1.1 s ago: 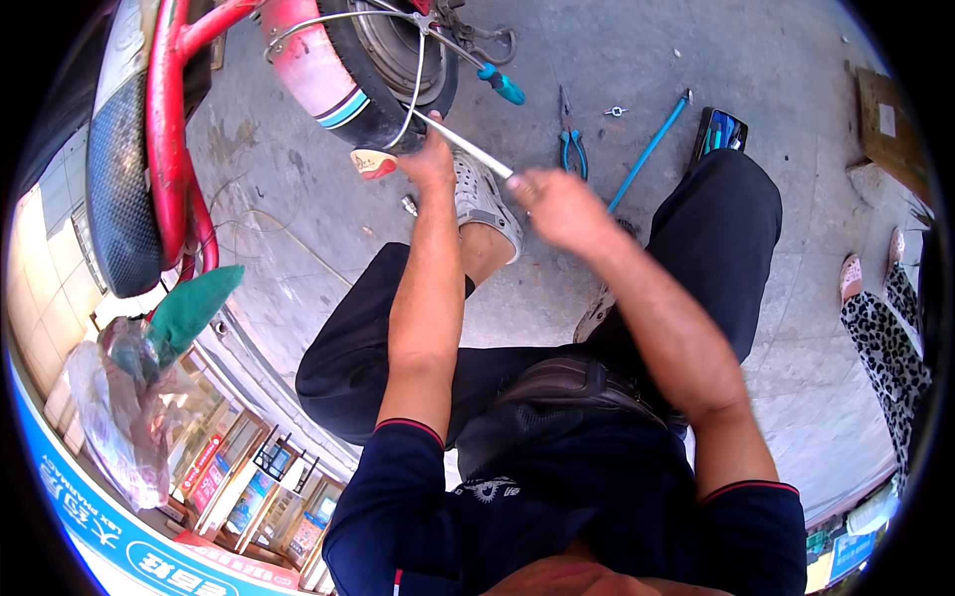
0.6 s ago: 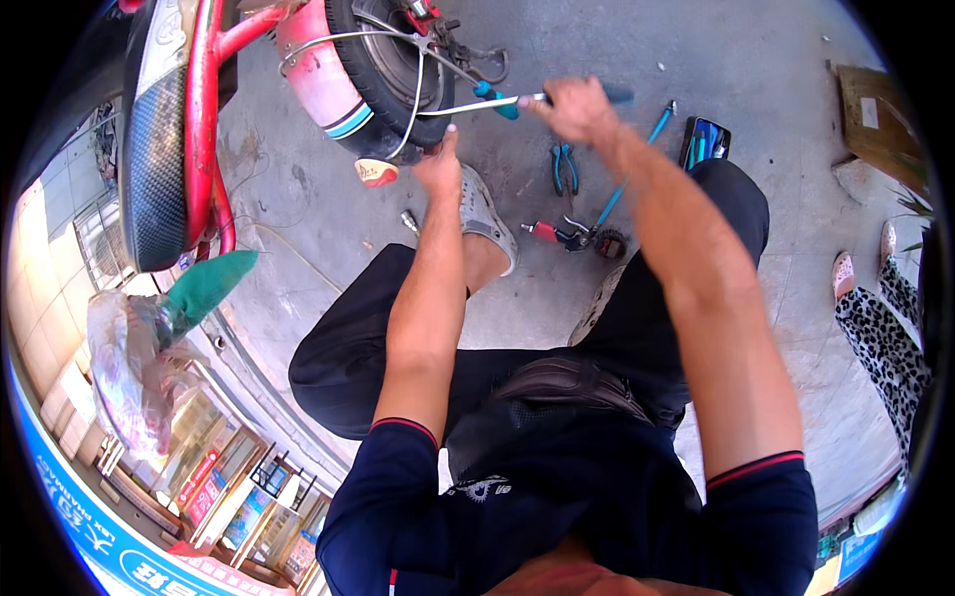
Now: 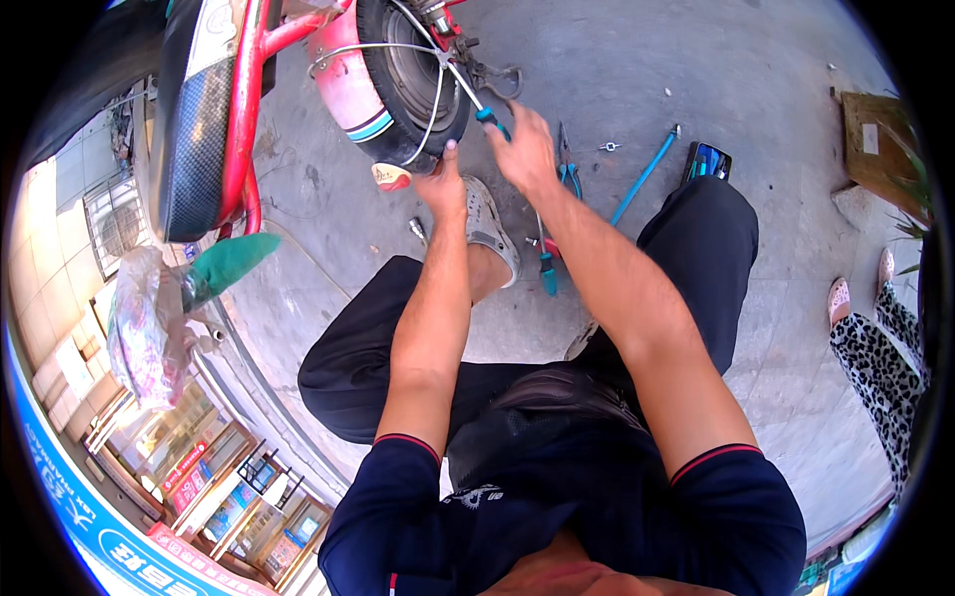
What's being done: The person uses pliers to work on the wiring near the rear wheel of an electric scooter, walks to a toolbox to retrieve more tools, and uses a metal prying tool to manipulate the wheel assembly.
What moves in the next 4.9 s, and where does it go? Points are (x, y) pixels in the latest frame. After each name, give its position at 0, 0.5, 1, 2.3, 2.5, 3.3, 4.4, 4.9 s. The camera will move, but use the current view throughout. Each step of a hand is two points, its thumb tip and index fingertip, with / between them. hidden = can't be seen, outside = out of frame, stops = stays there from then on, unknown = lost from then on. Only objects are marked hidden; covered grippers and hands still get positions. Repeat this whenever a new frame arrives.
long metal pry bar with teal handle: (469, 89) (516, 169) (530, 218) (550, 108) (522, 41) (537, 209) (547, 127) (522, 92)
left hand: (453, 144)/(434, 137) (448, 142)/(431, 134) (454, 133)/(424, 126) (462, 140)/(431, 131) (478, 139)/(446, 128) (456, 137)/(437, 132) (453, 141)/(424, 132) (469, 146)/(445, 139)
right hand: (491, 124)/(513, 101) (528, 195)/(536, 193) (539, 240)/(545, 224) (573, 115)/(563, 104) (547, 52)/(534, 30) (557, 225)/(552, 217) (573, 129)/(574, 131) (546, 90)/(540, 80)

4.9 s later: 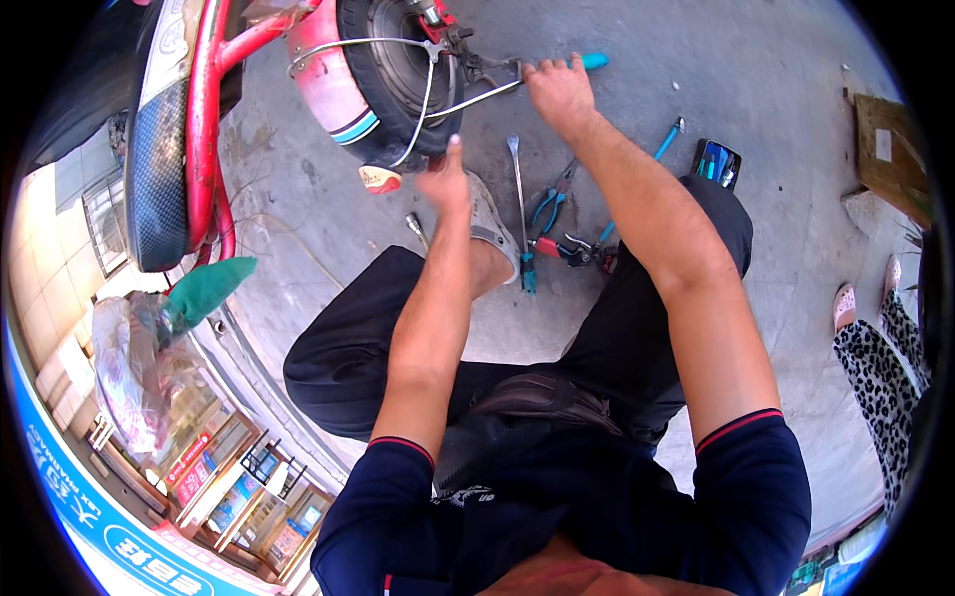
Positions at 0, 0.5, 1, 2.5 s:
long metal pry bar with teal handle: (515, 85) (530, 159) (502, 200) (477, 173)
left hand: (460, 142)/(434, 135) (435, 131)/(401, 128) (436, 134)/(398, 130) (436, 130)/(415, 128)
right hand: (541, 82)/(535, 71) (556, 173)/(550, 168) (523, 221)/(522, 210) (490, 181)/(487, 177)

